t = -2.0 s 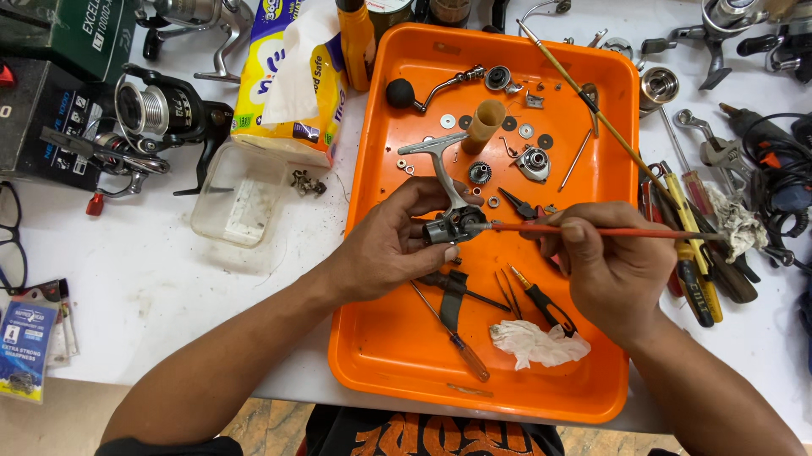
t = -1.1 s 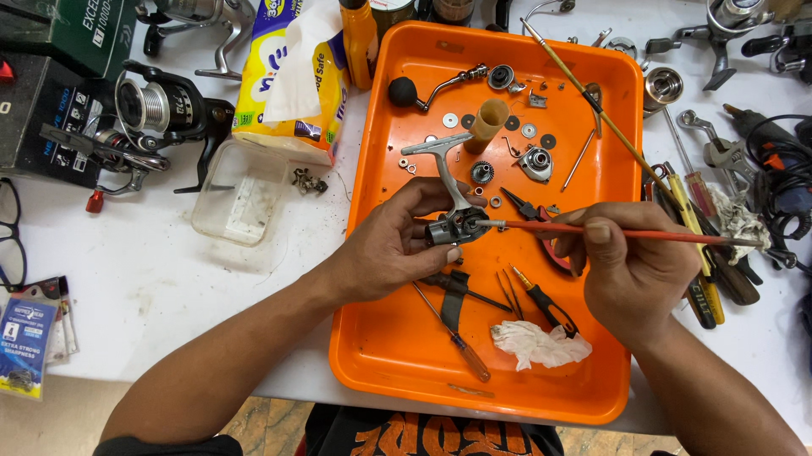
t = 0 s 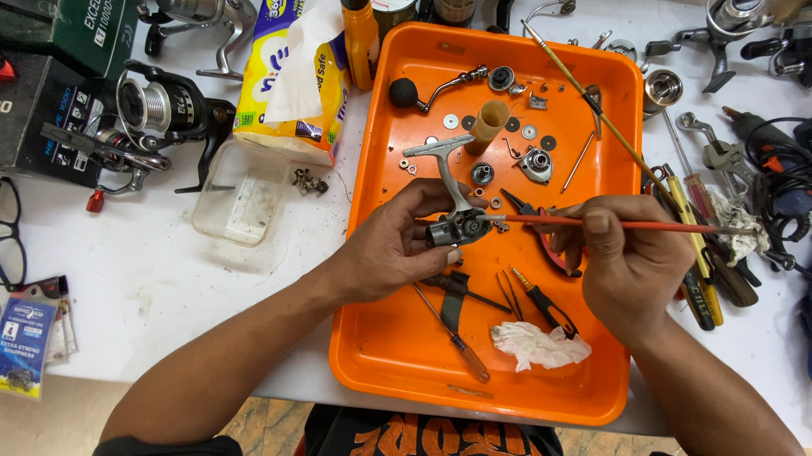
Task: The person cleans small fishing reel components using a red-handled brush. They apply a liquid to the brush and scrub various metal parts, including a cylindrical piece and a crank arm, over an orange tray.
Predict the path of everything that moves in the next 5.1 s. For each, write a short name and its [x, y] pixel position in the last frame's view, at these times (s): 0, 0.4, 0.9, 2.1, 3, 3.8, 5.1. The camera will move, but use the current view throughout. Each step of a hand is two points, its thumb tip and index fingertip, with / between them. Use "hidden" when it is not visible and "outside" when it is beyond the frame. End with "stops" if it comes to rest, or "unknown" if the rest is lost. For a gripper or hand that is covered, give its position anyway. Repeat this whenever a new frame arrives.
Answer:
red-handled brush: [615, 224] [597, 227] [599, 231] [603, 120] [624, 143] [549, 215] [558, 216]
grey reel body with silver foot: [459, 217] [459, 218] [460, 217] [441, 200] [469, 218] [481, 284] [505, 272]
left hand: [458, 254]/[466, 201] [457, 255]/[467, 202] [459, 254]/[467, 202] [425, 197]/[444, 164] [453, 247]/[472, 200] [459, 283]/[498, 243] [472, 268]/[460, 267]
right hand: [595, 212]/[585, 218] [582, 216]/[574, 223] [578, 221]/[559, 231] [613, 187]/[595, 157] [617, 171]/[630, 144] [516, 235]/[525, 215] [558, 223]/[580, 240]

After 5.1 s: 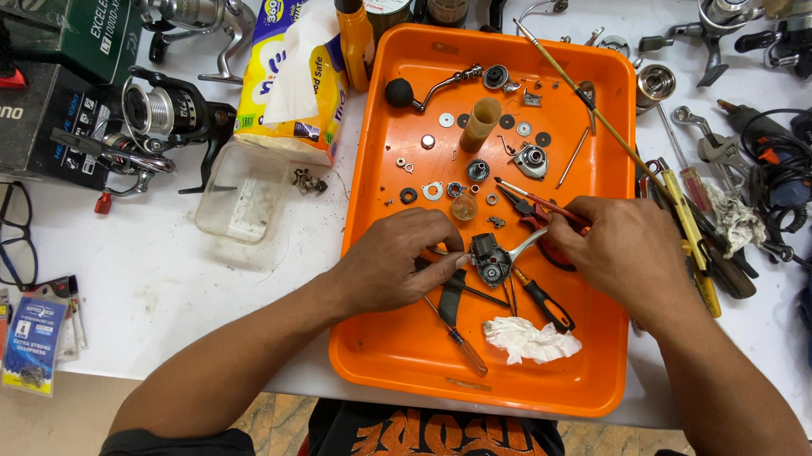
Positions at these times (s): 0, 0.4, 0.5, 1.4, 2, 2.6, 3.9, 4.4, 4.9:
red-handled brush: [553, 209] [556, 210] [556, 208] [493, 163] [503, 211] [485, 241] [561, 284] [542, 296] [525, 292]
small dark round gear: [477, 170] [477, 170] [477, 170] [473, 172] [455, 190] [446, 211] [442, 203] stops
left hand: [466, 259]/[455, 258] [465, 259]/[453, 259] [465, 259]/[453, 259] [455, 241]/[435, 252] [445, 207]/[448, 174] [451, 225]/[454, 191] [441, 219]/[436, 194] stops
right hand: [553, 215]/[575, 232] [551, 221]/[583, 239] [554, 221]/[584, 241] [487, 169]/[486, 157] [481, 204]/[477, 183] [459, 230]/[450, 214] [532, 279]/[507, 250] [513, 286]/[493, 257] [504, 280]/[483, 257]

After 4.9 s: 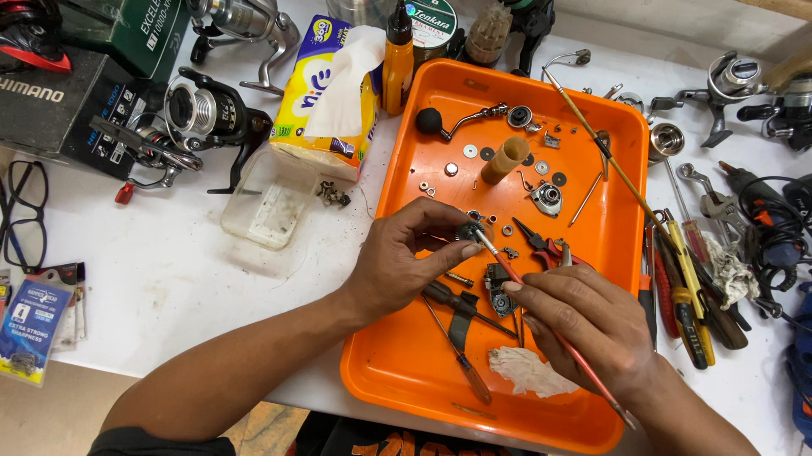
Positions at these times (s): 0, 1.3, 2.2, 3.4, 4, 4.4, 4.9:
red-handled brush: [553, 327] [619, 242] [618, 232] [594, 238] [603, 222] [601, 225] [606, 228]
small dark round gear: [468, 233] [477, 248] [479, 250] [473, 240] [478, 244] stops
left hand: [475, 251]/[468, 226] [478, 267]/[476, 224] [478, 265]/[474, 222] [474, 245]/[463, 202] [474, 247]/[468, 213] stops
right hand: [533, 313]/[513, 289] [609, 239]/[593, 238] [617, 219]/[596, 230] [561, 227]/[553, 225] [600, 212]/[581, 223] [601, 213]/[586, 222] [614, 217]/[595, 223]

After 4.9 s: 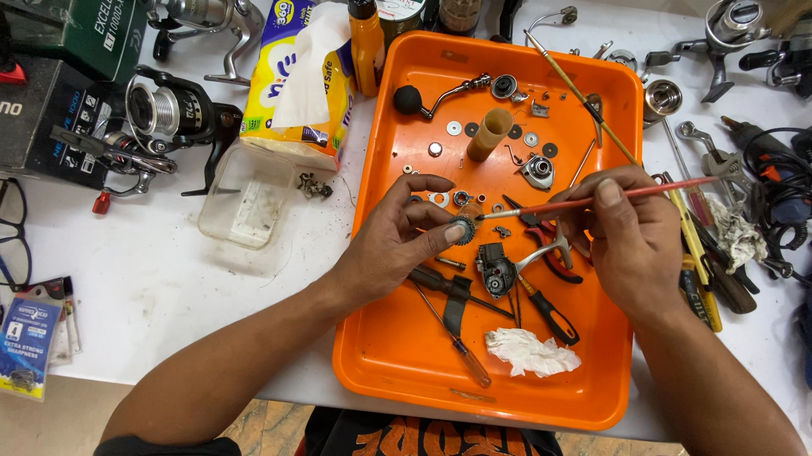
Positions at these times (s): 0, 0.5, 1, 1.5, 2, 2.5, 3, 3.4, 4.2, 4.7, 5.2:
red-handled brush: [594, 199] [618, 248] [621, 227] [622, 234] [606, 213] [614, 213] [567, 218] [548, 225] [557, 220] [616, 213] [600, 214]
small dark round gear: [461, 229] [460, 232] [462, 234] [461, 231] [460, 229] [461, 230] [449, 210] [452, 214] [452, 212] [452, 216] [453, 219]
left hand: [456, 231]/[451, 194] [460, 236]/[451, 196] [461, 244]/[452, 195] [459, 237]/[452, 194] [453, 233]/[451, 192] [455, 234]/[453, 193] [444, 213]/[437, 181] [449, 218]/[439, 180] [450, 218]/[441, 180] [449, 215]/[440, 189] [447, 217]/[441, 191]
right hand: [601, 187]/[583, 194] [585, 234]/[563, 231] [601, 219]/[576, 216] [597, 226]/[573, 230] [595, 202]/[579, 213] [595, 204]/[579, 212] [535, 215]/[523, 215] [521, 216]/[513, 211] [526, 218]/[520, 216] [606, 202]/[581, 206] [586, 208]/[568, 212]

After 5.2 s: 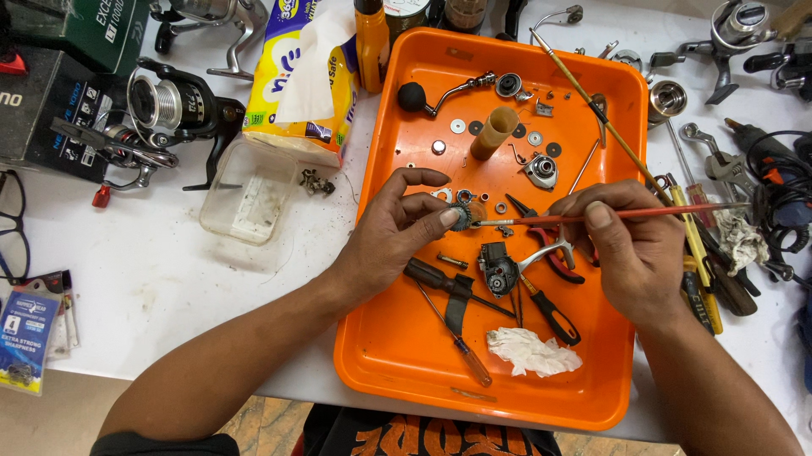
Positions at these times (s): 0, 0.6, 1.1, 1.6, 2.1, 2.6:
red-handled brush: [606, 214] [605, 198] [589, 215] [599, 214] [602, 200] [613, 191]
right hand: [593, 207]/[575, 211] [602, 191]/[580, 197] [579, 211]/[564, 214] [592, 211]/[572, 212] [606, 190]/[580, 199] [610, 176]/[597, 195]

